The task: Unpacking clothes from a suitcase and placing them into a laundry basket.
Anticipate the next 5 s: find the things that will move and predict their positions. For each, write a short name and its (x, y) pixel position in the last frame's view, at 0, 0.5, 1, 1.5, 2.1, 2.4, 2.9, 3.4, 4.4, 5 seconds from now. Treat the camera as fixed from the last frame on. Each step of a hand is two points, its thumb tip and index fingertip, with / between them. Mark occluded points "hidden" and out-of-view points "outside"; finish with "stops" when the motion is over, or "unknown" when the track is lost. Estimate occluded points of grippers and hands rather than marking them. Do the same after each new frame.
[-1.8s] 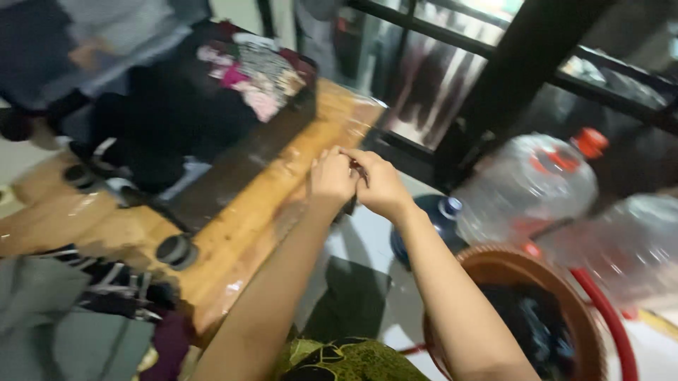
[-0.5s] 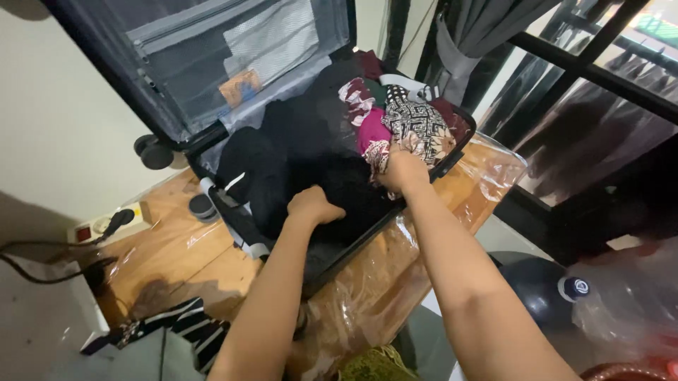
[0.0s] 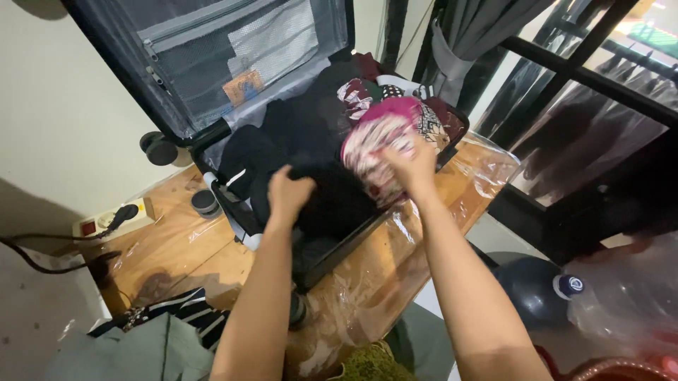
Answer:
magenta garment with patterned panel: (381, 143) (401, 154) (559, 191) outside outside outside stops
black garment: (328, 196) (342, 206) (407, 198) outside outside outside outside outside stops
black and cream batik garment: (429, 125) (429, 125) (429, 125) (429, 125) (429, 125) (429, 125) (429, 125) (429, 125) (422, 120) (382, 165)
left hand: (310, 182)/(288, 164) (329, 161)/(335, 162) (327, 109)/(359, 84) (609, 168)/(647, 156) outside outside outside (614, 299)/(617, 276) (383, 168)/(382, 137) (376, 183)/(367, 161)
right hand: (385, 150)/(393, 135) (400, 166)/(400, 144) (540, 199)/(574, 166) outside outside outside outside (643, 311)/(644, 288) (414, 151)/(449, 104) (390, 142)/(385, 152)

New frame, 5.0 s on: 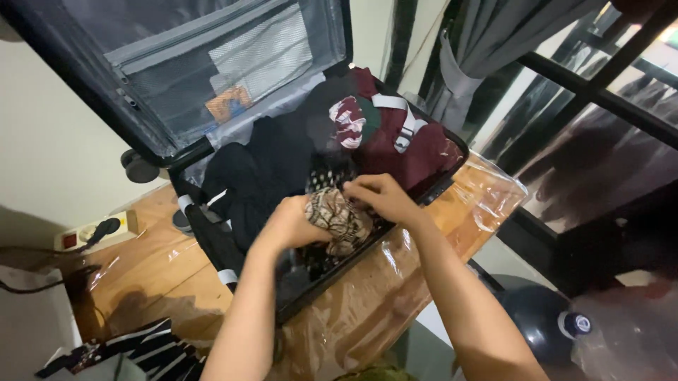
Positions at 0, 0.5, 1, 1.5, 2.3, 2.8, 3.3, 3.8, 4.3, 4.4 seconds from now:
black and cream batik garment: (337, 217) (338, 195) (325, 214) (294, 250) (285, 215) (402, 261) outside outside outside outside
plain maroon garment: (411, 157) (411, 157) (394, 151) (296, 178) (408, 147) (627, 288) outside outside outside outside
left hand: (330, 236)/(324, 207) (337, 196)/(311, 169) (318, 202)/(294, 203) (293, 198)/(285, 201) (285, 179)/(268, 161) (441, 216)/(413, 171) outside outside outside outside
right hand: (349, 190)/(346, 197) (376, 175)/(376, 134) (379, 175)/(384, 154) (329, 179)/(340, 145) (453, 167)/(484, 124) (628, 326)/outside outside outside outside outside

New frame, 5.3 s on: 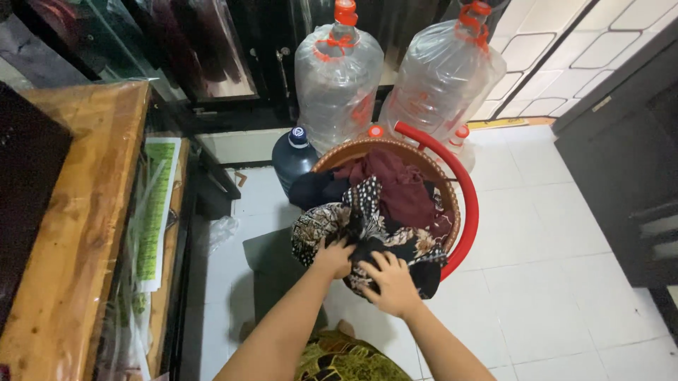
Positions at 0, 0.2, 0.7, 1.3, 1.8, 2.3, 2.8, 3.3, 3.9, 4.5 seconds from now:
black and cream batik garment: (366, 241) (366, 248) (375, 255) (364, 251) stops
plain maroon garment: (394, 185) (394, 185) (394, 185) (398, 190) (396, 196) (389, 165) stops
left hand: (350, 262)/(354, 243) (346, 264)/(348, 252) (330, 252)/(323, 221) (370, 237)/(386, 187) (378, 240)/(383, 198) (248, 187)/(233, 146) outside outside outside outside
right hand: (361, 285)/(361, 261) (367, 274)/(356, 258) (380, 252)/(379, 244) (386, 244)/(386, 193) (397, 243)/(388, 194) (249, 181)/(243, 172) outside outside outside outside

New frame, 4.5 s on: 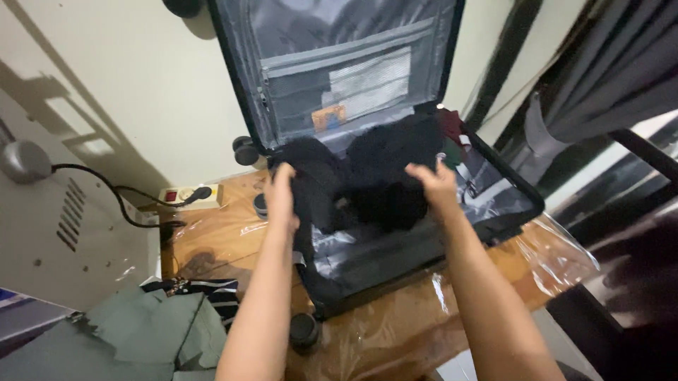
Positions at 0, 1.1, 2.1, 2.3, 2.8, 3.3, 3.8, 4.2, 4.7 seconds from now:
black garment: (312, 182) (625, 280) outside outside outside outside hidden hidden hidden
black garment: (387, 185) outside outside outside outside stops
left hand: (288, 167)/(292, 165) (594, 286)/(587, 275) outside outside outside outside (620, 324)/(645, 283) (445, 215)/(449, 180) (390, 168)/(372, 142)
right hand: (412, 167)/(416, 155) outside outside outside outside outside (646, 342)/(659, 322) (458, 216)/(453, 199) (398, 171)/(402, 145)

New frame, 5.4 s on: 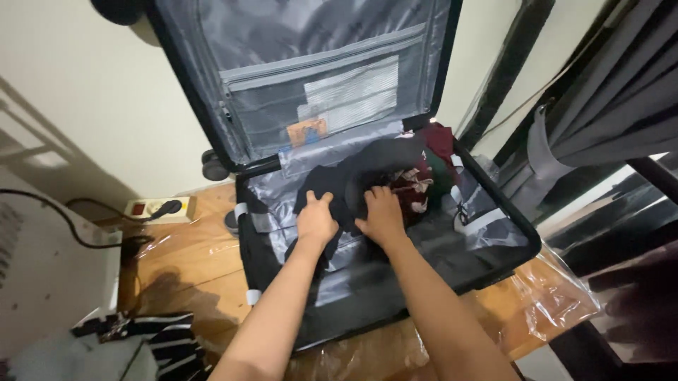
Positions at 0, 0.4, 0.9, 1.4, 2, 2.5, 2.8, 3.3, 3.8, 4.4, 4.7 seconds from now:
black garment: (321, 201) (287, 192) (434, 211) outside outside outside outside outside outside hidden hidden
charcoal grey garment: (379, 178) (362, 184) (532, 225) outside outside outside outside outside outside outside outside
left hand: (327, 223)/(330, 196) (292, 206)/(282, 179) (439, 254)/(432, 219) outside outside outside outside outside outside outside outside/(550, 367)
right hand: (357, 221)/(366, 194) (365, 187)/(379, 169) (566, 279)/(600, 248) outside outside outside outside outside outside outside outside/(536, 362)

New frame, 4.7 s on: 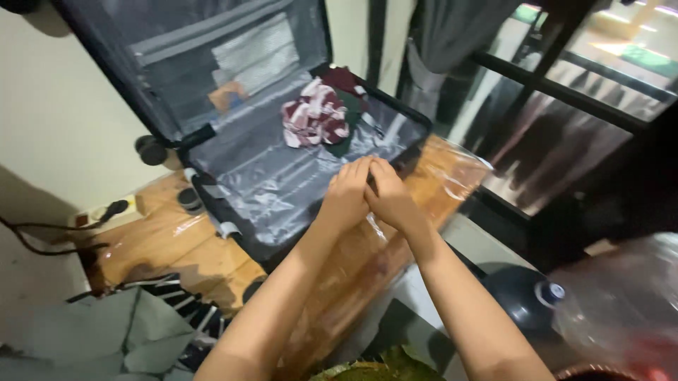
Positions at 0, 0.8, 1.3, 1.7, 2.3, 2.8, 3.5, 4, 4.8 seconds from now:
maroon and white striped garment: (315, 116) (285, 119) (268, 146) (257, 147) (336, 99) (477, 138) (630, 299) (618, 321) outside
dark green garment: (347, 119) (347, 119) (312, 129) (304, 135) (426, 92) (596, 163) outside (672, 370) outside
left hand: (363, 190)/(369, 156) (299, 151)/(267, 108) (275, 164)/(267, 145) (260, 156)/(237, 145) (346, 101)/(338, 87) (486, 141)/(494, 159) (635, 292)/(605, 272) (599, 314)/(592, 300) (643, 364)/(656, 327)
right hand: (362, 185)/(365, 160) (297, 136)/(291, 122) (313, 128)/(323, 102) (309, 134)/(315, 129) (434, 108)/(428, 98) (609, 187)/(604, 171) outside outside outside

